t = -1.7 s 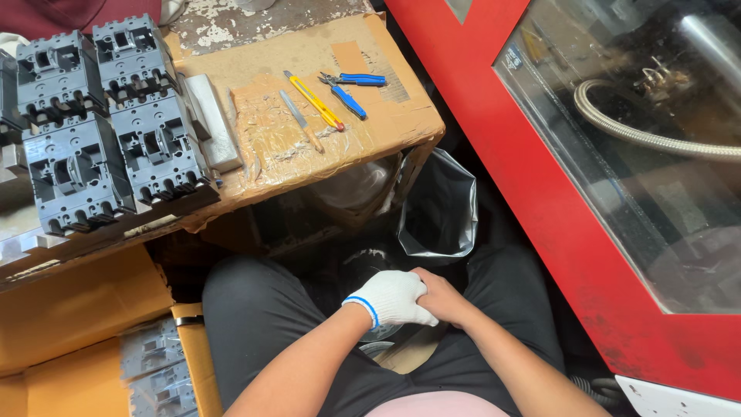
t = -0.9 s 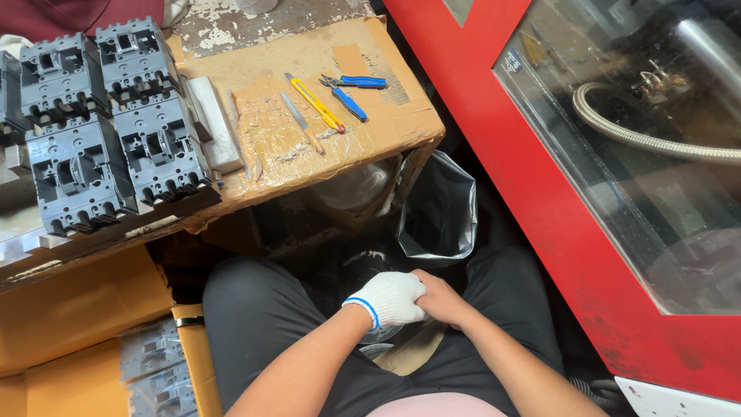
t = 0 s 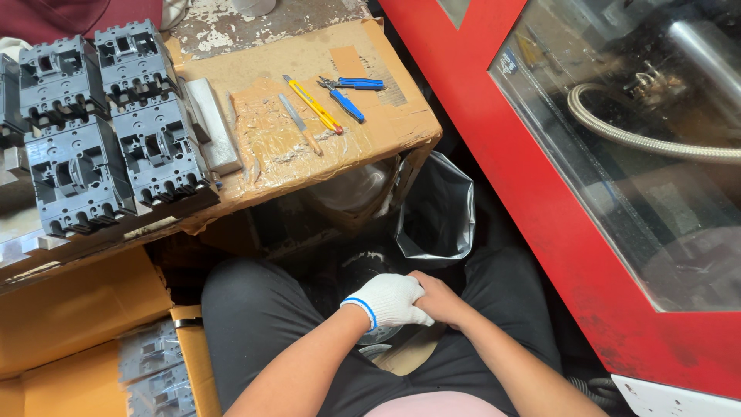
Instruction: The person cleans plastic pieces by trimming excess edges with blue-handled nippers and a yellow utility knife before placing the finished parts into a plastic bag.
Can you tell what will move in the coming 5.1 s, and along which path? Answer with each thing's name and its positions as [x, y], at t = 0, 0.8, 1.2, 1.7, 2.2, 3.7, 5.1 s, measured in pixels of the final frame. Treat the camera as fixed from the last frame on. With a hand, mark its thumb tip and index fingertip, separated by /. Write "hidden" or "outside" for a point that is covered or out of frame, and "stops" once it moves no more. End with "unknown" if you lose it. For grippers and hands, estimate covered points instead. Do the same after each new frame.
left hand: [428, 323]/[410, 309] [429, 328]/[410, 310] [435, 330]/[410, 309] [430, 325]/[411, 309] [413, 311]/[411, 306] [427, 324]/[410, 310] [427, 323]/[410, 310]

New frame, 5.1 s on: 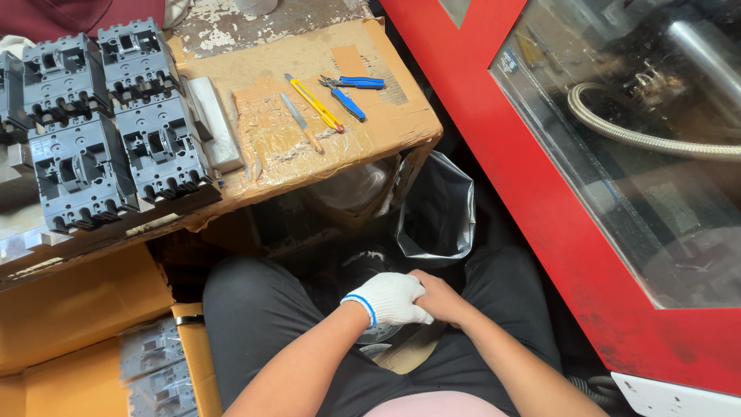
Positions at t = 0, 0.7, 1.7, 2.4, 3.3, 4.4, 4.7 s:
left hand: [428, 321]/[411, 308] [440, 329]/[409, 307] [435, 325]/[409, 310] [430, 324]/[412, 311] [437, 326]/[410, 310] [434, 280]/[428, 272] [444, 267]/[443, 267]
right hand: [411, 303]/[403, 285] [412, 301]/[402, 285] [404, 309]/[402, 288] [403, 308]/[402, 288] [408, 306]/[402, 288] [727, 407]/[699, 393] outside/[724, 375]

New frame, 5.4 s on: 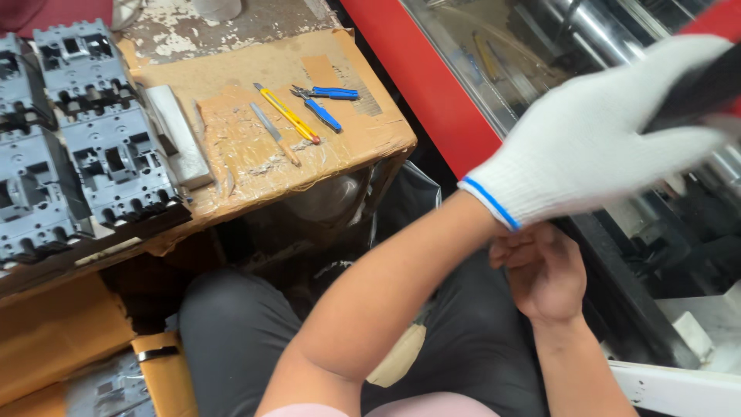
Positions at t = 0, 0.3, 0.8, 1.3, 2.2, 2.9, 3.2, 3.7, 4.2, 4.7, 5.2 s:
blue-handled nippers: [321, 101] [321, 101] [321, 101] [321, 101] [321, 101] [321, 101] [321, 101] [285, 100] [361, 190] [360, 304] [372, 313]
gray molded plastic housing: hidden hidden hidden hidden [441, 305] [412, 301] [399, 300] [260, 248] [258, 243] [303, 271] [335, 270]
red sliding machine door with window: [521, 64] [473, 30] outside outside [534, 160] [545, 253] stops
left hand: [706, 142]/[709, 63] [611, 26]/outside outside [538, 11]/outside [630, 158]/[614, 162] [607, 411]/[613, 305] [412, 343]/[394, 250] [218, 238]/[261, 197] [200, 222]/[258, 187] [272, 254]/[312, 209] [344, 288]/[348, 233]
right hand: [554, 231]/[515, 231] [665, 149]/[638, 146] unknown

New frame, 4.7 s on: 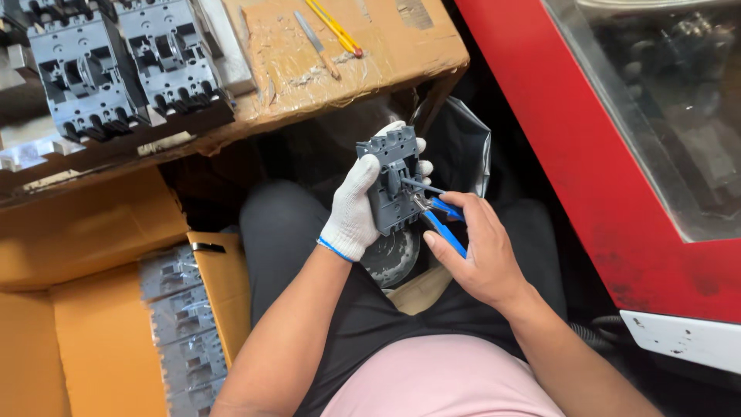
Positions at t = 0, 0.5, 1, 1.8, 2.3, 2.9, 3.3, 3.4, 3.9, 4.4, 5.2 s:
blue-handled nippers: [440, 217] [447, 230] [454, 226] [484, 208] [493, 191] [442, 230] [442, 245] [442, 246] [459, 232] [415, 51] [363, 10]
gray molded plastic housing: [391, 180] [416, 184] [417, 190] [409, 194] [474, 222] [399, 187] [420, 189] [421, 193] [382, 178] [381, 151] [377, 160]
left hand: [368, 157]/[399, 123] [427, 199]/[428, 152] [424, 187]/[428, 147] [400, 164]/[422, 144] [455, 239]/[464, 195] [381, 157]/[405, 135] [431, 207]/[428, 156] [434, 210]/[430, 160] [389, 162]/[376, 127] [396, 165]/[363, 129] [391, 175]/[369, 143]
right hand: [428, 236]/[443, 197] [437, 244]/[446, 216] [443, 241]/[463, 198] [468, 225]/[482, 189] [503, 189]/[486, 193] [436, 247]/[447, 210] [437, 252]/[438, 225] [437, 254]/[434, 228] [464, 213]/[454, 219] [403, 63]/[421, 42] [339, 64]/[334, 40]

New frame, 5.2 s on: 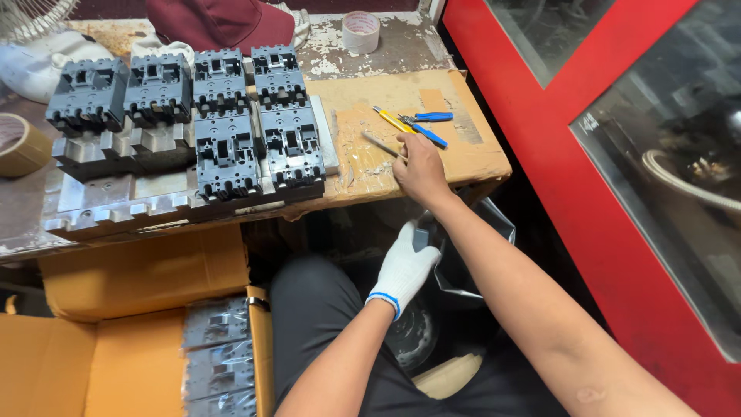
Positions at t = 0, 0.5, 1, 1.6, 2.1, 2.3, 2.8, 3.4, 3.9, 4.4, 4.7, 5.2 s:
small metal file with wooden handle: [386, 147] [459, 223] [425, 203] [404, 189] [425, 224] [458, 222] [512, 220] [450, 216] [412, 185] [406, 170] [433, 201] [479, 254]
gray molded plastic housing: [424, 236] [393, 136] [408, 144] [405, 141] [412, 143] [422, 157] [511, 290] [413, 148] [417, 146] [411, 138] [409, 142] [432, 179]
left hand: [436, 250]/[417, 221] [403, 147]/[394, 123] [414, 150]/[417, 127] [410, 150]/[413, 129] [415, 150]/[419, 127] [429, 170]/[424, 136] [519, 304]/[498, 233] [421, 147]/[418, 122] [422, 148]/[417, 122] [419, 145]/[416, 119] [418, 145]/[414, 118] [432, 172]/[428, 147]
right hand: [401, 158]/[400, 140] [466, 231]/[455, 229] [435, 209]/[428, 220] [413, 190]/[409, 201] [435, 231]/[431, 242] [464, 232]/[457, 238] [522, 233]/[510, 239] [465, 224]/[456, 236] [419, 188]/[413, 200] [412, 172]/[406, 183] [409, 169]/[403, 181] [492, 268]/[480, 272]

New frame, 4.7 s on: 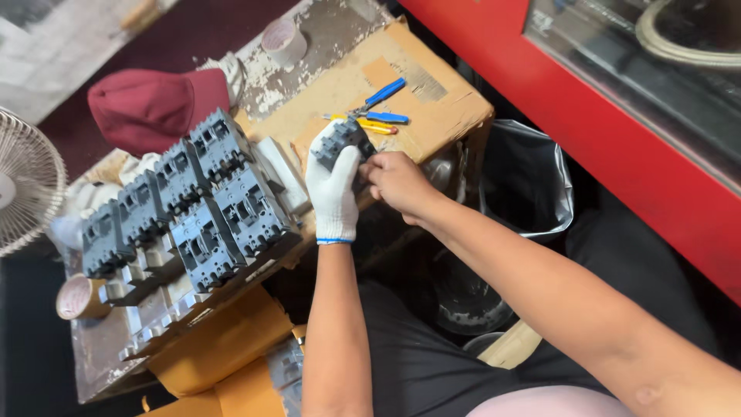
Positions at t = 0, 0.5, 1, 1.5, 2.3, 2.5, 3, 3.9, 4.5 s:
yellow utility knife: [366, 124] [366, 124] [366, 124] [366, 124] [447, 164] [477, 196] [504, 282] [462, 279] [446, 307]
small metal file with wooden handle: [410, 184] [483, 215] [459, 187] [339, 151] [340, 130] stops
gray molded plastic housing: [345, 148] [376, 181] [433, 261] [398, 250] [409, 248] [445, 267] [453, 257] [432, 247] [428, 244]
left hand: [354, 147]/[338, 120] [369, 178]/[358, 149] [376, 237]/[408, 223] [340, 232]/[372, 215] [356, 221]/[387, 206] [396, 224]/[430, 208] [414, 238]/[461, 227] [408, 237]/[435, 218] [412, 235]/[437, 218]
right hand: [367, 168]/[366, 182] [498, 230]/[488, 238] [468, 209]/[458, 205] [350, 143]/[347, 134] [424, 179]/[415, 180] [447, 231]/[445, 216] [479, 306]/[482, 289] [461, 296]/[461, 296] [447, 334]/[446, 337]

